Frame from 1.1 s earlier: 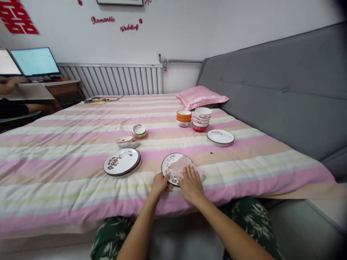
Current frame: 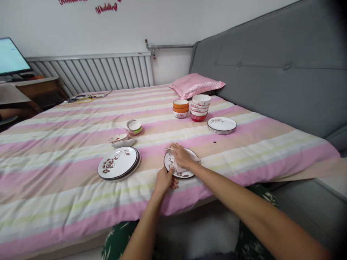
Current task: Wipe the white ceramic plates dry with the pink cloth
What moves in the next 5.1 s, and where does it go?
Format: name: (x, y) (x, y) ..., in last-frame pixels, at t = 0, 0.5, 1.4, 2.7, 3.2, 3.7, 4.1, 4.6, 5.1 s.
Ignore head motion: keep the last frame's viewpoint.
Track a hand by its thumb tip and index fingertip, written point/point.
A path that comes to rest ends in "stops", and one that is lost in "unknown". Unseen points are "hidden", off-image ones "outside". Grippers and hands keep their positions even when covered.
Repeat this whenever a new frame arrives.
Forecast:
pale pink cloth: (178, 160) (172, 158) (180, 156) (183, 174) (170, 168) (170, 158) (175, 151) (179, 154) (181, 165)
left hand: (174, 168)/(175, 170) (174, 168)/(175, 171) (174, 167)/(175, 171) (168, 164)/(175, 175) (160, 162)/(175, 174) (165, 161)/(176, 175) (170, 166)/(174, 171) stops
right hand: (172, 150)/(169, 145) (160, 154)/(156, 151) (175, 161)/(173, 147) (191, 181)/(178, 172) (168, 171)/(163, 161) (166, 157)/(162, 149) (174, 155)/(169, 145) (187, 159)/(180, 151) (193, 172)/(183, 163)

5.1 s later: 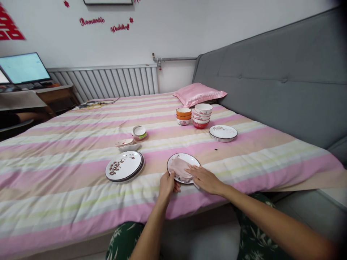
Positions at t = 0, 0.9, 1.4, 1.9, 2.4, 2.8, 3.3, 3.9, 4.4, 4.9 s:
pale pink cloth: (183, 170) (171, 169) (174, 159) (187, 155) (187, 156) (191, 160) (194, 160) (197, 174) (192, 184) (180, 177)
left hand: (174, 170)/(177, 176) (167, 165)/(179, 181) (170, 166)/(178, 178) (175, 170)/(176, 174) (175, 171)/(176, 174) (175, 171)/(176, 174) (175, 170)/(176, 175) (175, 169)/(177, 175) (169, 166)/(178, 181) (166, 165)/(178, 181)
right hand: (195, 177)/(185, 168) (170, 172)/(168, 162) (172, 160)/(171, 152) (187, 159)/(185, 151) (189, 161)/(187, 154) (181, 159)/(175, 155) (185, 157)/(180, 153) (189, 165)/(185, 161) (180, 174)/(178, 171) (166, 164)/(166, 161)

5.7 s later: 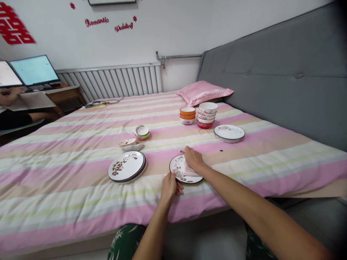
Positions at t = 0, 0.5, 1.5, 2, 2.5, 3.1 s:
pale pink cloth: (190, 166) (200, 176) (183, 189) (177, 176) (180, 170) (190, 171)
right hand: (186, 152)/(186, 152) (196, 159)/(196, 160) (169, 170)/(171, 171) (166, 159)/(167, 159) (170, 153)/(173, 154) (186, 153)/(188, 155)

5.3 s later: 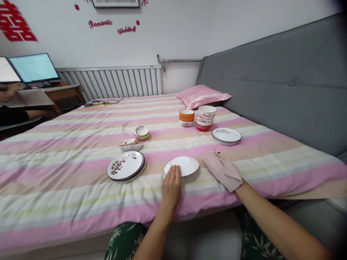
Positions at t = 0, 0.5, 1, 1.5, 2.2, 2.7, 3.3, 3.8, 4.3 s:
white floral ceramic plate with dark rim: (182, 167) (180, 174) stops
pale pink cloth: hidden (222, 171) (192, 165) (180, 165) (179, 167) (170, 170) (173, 175) (176, 182) (183, 177)
left hand: (176, 177)/(179, 167) (171, 186)/(179, 179) (183, 189)/(169, 167) (183, 190)/(169, 168) (183, 189)/(169, 168) (182, 191)/(159, 169) (176, 193)/(159, 166) (176, 193)/(161, 167) (178, 195)/(164, 169)

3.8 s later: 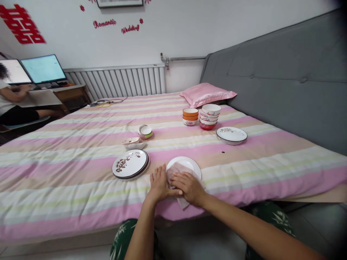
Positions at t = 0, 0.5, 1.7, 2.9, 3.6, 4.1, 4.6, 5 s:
pale pink cloth: (179, 181) (186, 176) (182, 171) (186, 171) (189, 175) (190, 182) (191, 187) (181, 187)
right hand: (176, 189)/(170, 185) (189, 176)/(186, 167) (173, 164)/(169, 162) (187, 163)/(183, 157) (193, 169)/(190, 160) (192, 179)/(193, 166) (195, 191)/(188, 179) (184, 191)/(175, 185)

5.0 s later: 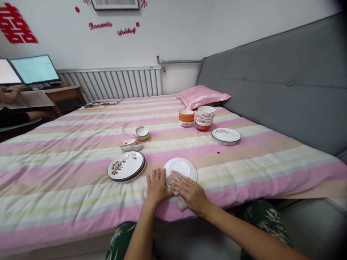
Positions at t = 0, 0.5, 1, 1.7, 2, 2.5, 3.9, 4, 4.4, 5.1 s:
pale pink cloth: (178, 188) (170, 182) (173, 173) (184, 172) (187, 175) (190, 189) (169, 178) (169, 175) (177, 168) (187, 173)
left hand: (172, 191)/(163, 170) (163, 189)/(159, 167) (174, 193)/(160, 168) (175, 192)/(159, 168) (174, 192)/(159, 168) (174, 192)/(159, 168) (169, 191)/(159, 167) (173, 192)/(159, 168) (174, 193)/(160, 168) unknown
right hand: (181, 192)/(171, 186) (166, 180)/(161, 178) (170, 163)/(166, 162) (187, 165)/(183, 161) (192, 169)/(186, 164) (194, 185)/(188, 175) (166, 172)/(161, 169) (167, 169)/(163, 168) (177, 161)/(173, 160) (190, 167)/(186, 161)

